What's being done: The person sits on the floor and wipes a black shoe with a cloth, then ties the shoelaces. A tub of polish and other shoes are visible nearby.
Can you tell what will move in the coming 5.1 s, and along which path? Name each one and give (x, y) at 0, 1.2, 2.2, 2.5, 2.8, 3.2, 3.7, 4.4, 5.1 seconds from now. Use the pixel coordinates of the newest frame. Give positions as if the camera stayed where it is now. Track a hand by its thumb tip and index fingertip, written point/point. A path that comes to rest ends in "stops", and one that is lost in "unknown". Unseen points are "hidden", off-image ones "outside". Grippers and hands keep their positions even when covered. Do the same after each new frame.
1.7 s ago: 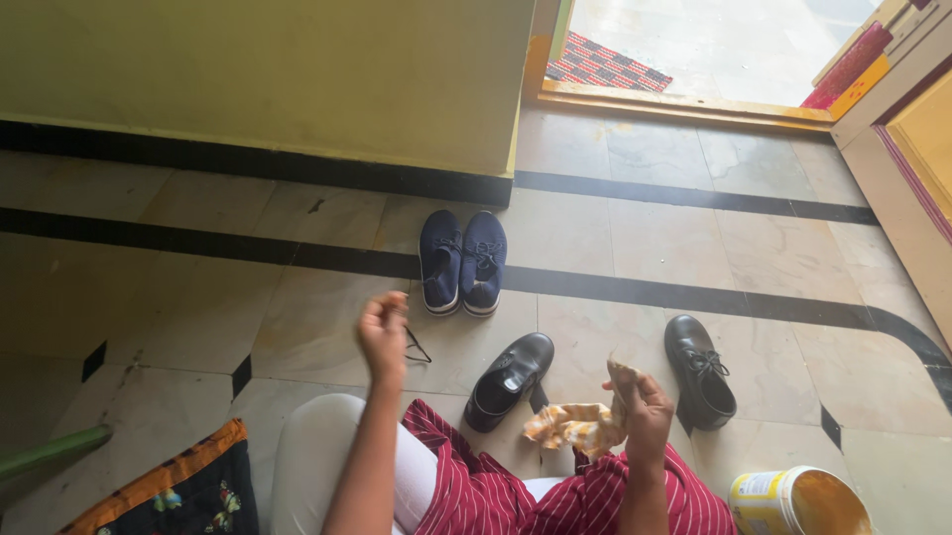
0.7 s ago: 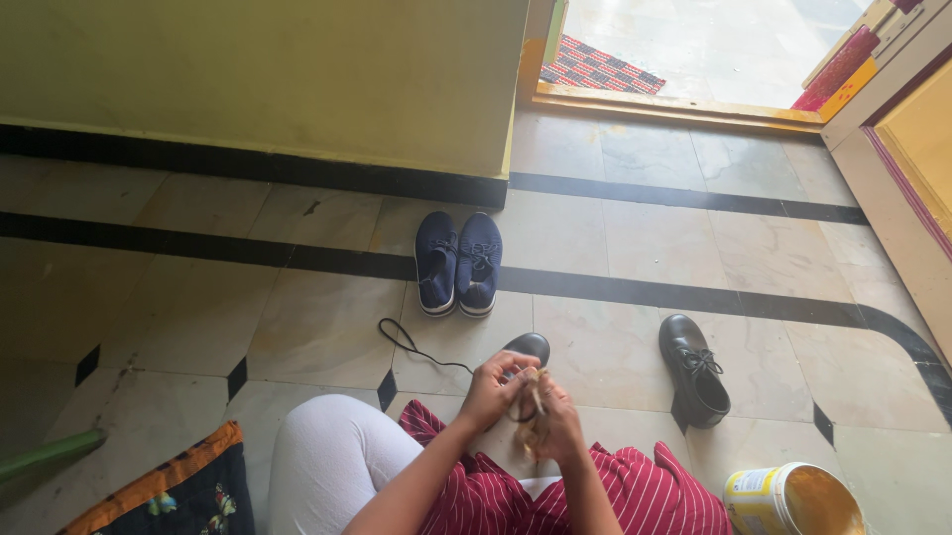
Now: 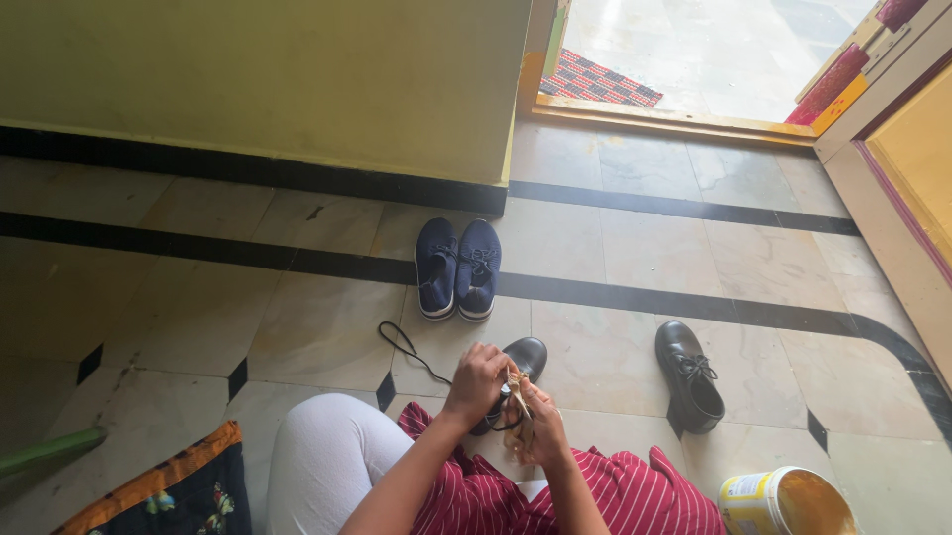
yellow and white checked cloth: (518, 401) (536, 428) (531, 419) (554, 426) (603, 434) (619, 420) (613, 396) stops
black shoelace: (437, 377) (492, 382) (496, 374) (500, 358) (375, 351) (369, 385) (443, 404) (560, 424) (561, 441)
left hand: (507, 371)/(510, 372) (469, 362)/(474, 342) (464, 344)/(460, 344) (432, 320)/(428, 320) (333, 304)/(336, 300) (461, 349)/(470, 343) (518, 406)/(524, 399) (532, 447)/(539, 442) (499, 464)/(509, 465)
right hand: (527, 379)/(513, 398) (553, 413)/(536, 421) (546, 413)/(532, 411) (593, 407)/(577, 406) (686, 410)/(669, 403) (663, 391)/(669, 380) (535, 409)/(513, 411) (634, 397)/(632, 389) (689, 407)/(690, 401)

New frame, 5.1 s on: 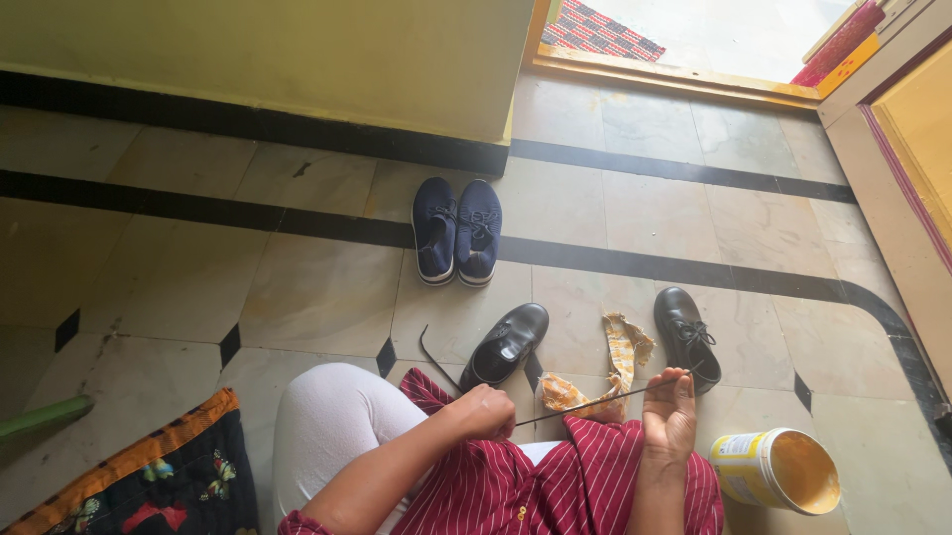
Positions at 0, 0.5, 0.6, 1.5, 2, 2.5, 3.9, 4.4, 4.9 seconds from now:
black shoelace: (558, 412) (553, 410) (540, 404) (503, 414) (504, 413) (572, 355) (600, 384) stops
left hand: (495, 433)/(505, 434) (476, 439)/(479, 437) (480, 432)/(483, 430) (533, 391)/(528, 386) (524, 379)/(522, 382) (480, 314)/(475, 312) (503, 375)/(503, 370) (487, 377)/(480, 352) (502, 394)/(492, 385)
right hand: (685, 381)/(687, 376) (686, 380)/(688, 375) (664, 376)/(665, 371) (539, 391)/(542, 385) (536, 393)/(539, 389) (668, 408)/(670, 402) (510, 384)/(516, 379) stops

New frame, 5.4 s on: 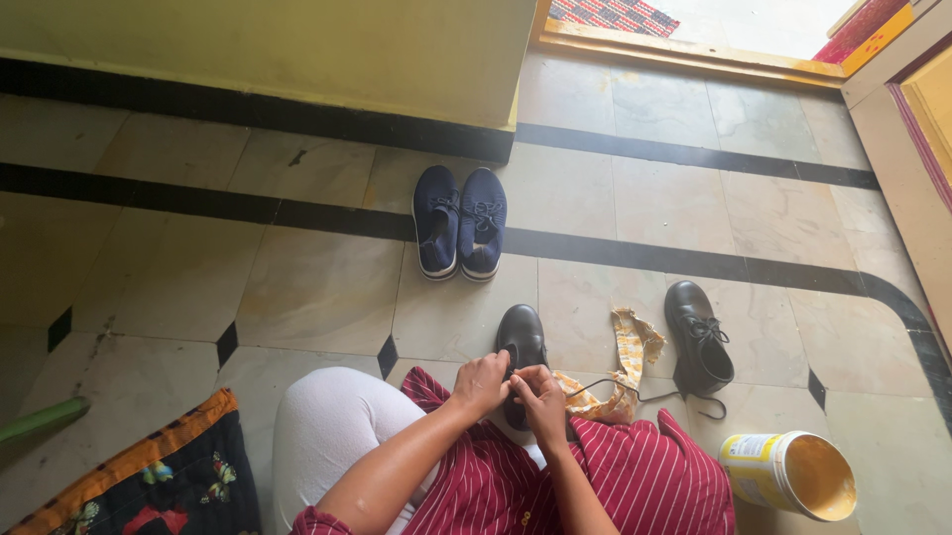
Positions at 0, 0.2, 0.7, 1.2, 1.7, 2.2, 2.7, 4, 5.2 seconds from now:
left hand: (510, 382)/(502, 365) (513, 379)/(504, 369) (526, 386)/(522, 378) (543, 383)/(537, 360) (544, 382)/(547, 371) (543, 384)/(543, 370) (548, 387)/(539, 361) stops
right hand: (515, 377)/(517, 376) (532, 369)/(532, 369) (548, 370)/(552, 369) (556, 376)/(557, 372) (553, 371)/(555, 367) (556, 371)/(558, 369) (556, 368)/(559, 367) (558, 366)/(559, 365) (552, 364)/(552, 361)

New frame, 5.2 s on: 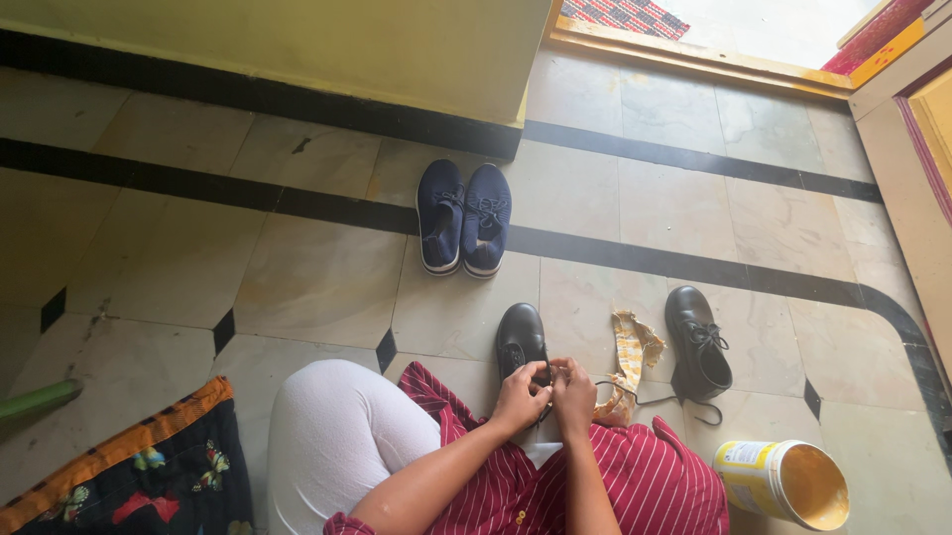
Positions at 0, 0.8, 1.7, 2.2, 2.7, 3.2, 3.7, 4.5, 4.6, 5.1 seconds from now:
left hand: (549, 388)/(546, 363) (545, 385)/(544, 370) (546, 385)/(540, 371) (544, 371)/(538, 367) stops

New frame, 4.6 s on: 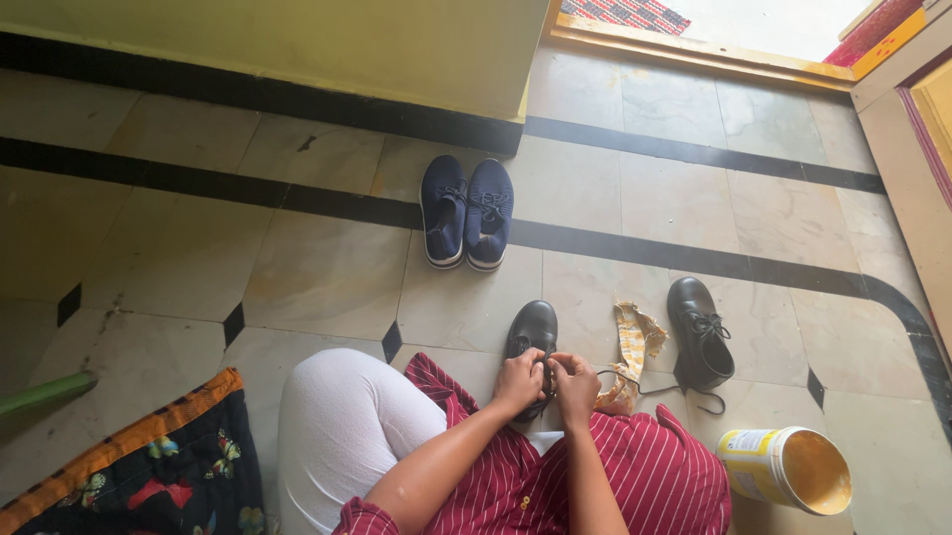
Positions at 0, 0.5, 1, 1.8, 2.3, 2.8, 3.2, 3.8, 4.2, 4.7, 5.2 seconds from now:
black leather shoe: (531, 345) (530, 344) (530, 346) (531, 345) (529, 362) (529, 367) (527, 364) (529, 353) stops
left hand: (541, 364)/(545, 357) (542, 362)/(541, 362) (543, 368)/(539, 367) (536, 363)/(532, 361) (533, 350)/(528, 347) (534, 359)/(531, 347) (519, 371)/(514, 345) (520, 352)/(508, 355) stops
right hand: (553, 360)/(556, 357) (552, 362)/(553, 354) (550, 362)/(548, 353) (546, 360)/(544, 354) (550, 360)/(545, 348) (551, 358)/(554, 350) (562, 363)/(565, 355) (516, 372)/(513, 368) (522, 366)/(523, 362) stops

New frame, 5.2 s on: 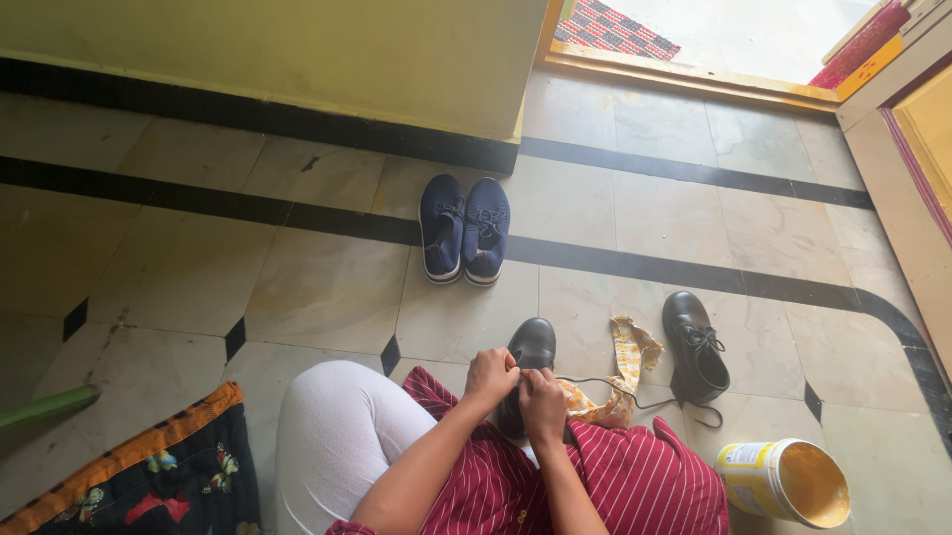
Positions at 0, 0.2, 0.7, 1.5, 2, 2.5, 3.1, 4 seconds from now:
left hand: (516, 369)/(510, 365) (516, 369)/(511, 365) (515, 368)/(511, 365) (518, 370)/(512, 366) (515, 364)/(514, 362) (513, 364)/(513, 362) (511, 360)/(506, 356) (513, 340)/(517, 342)

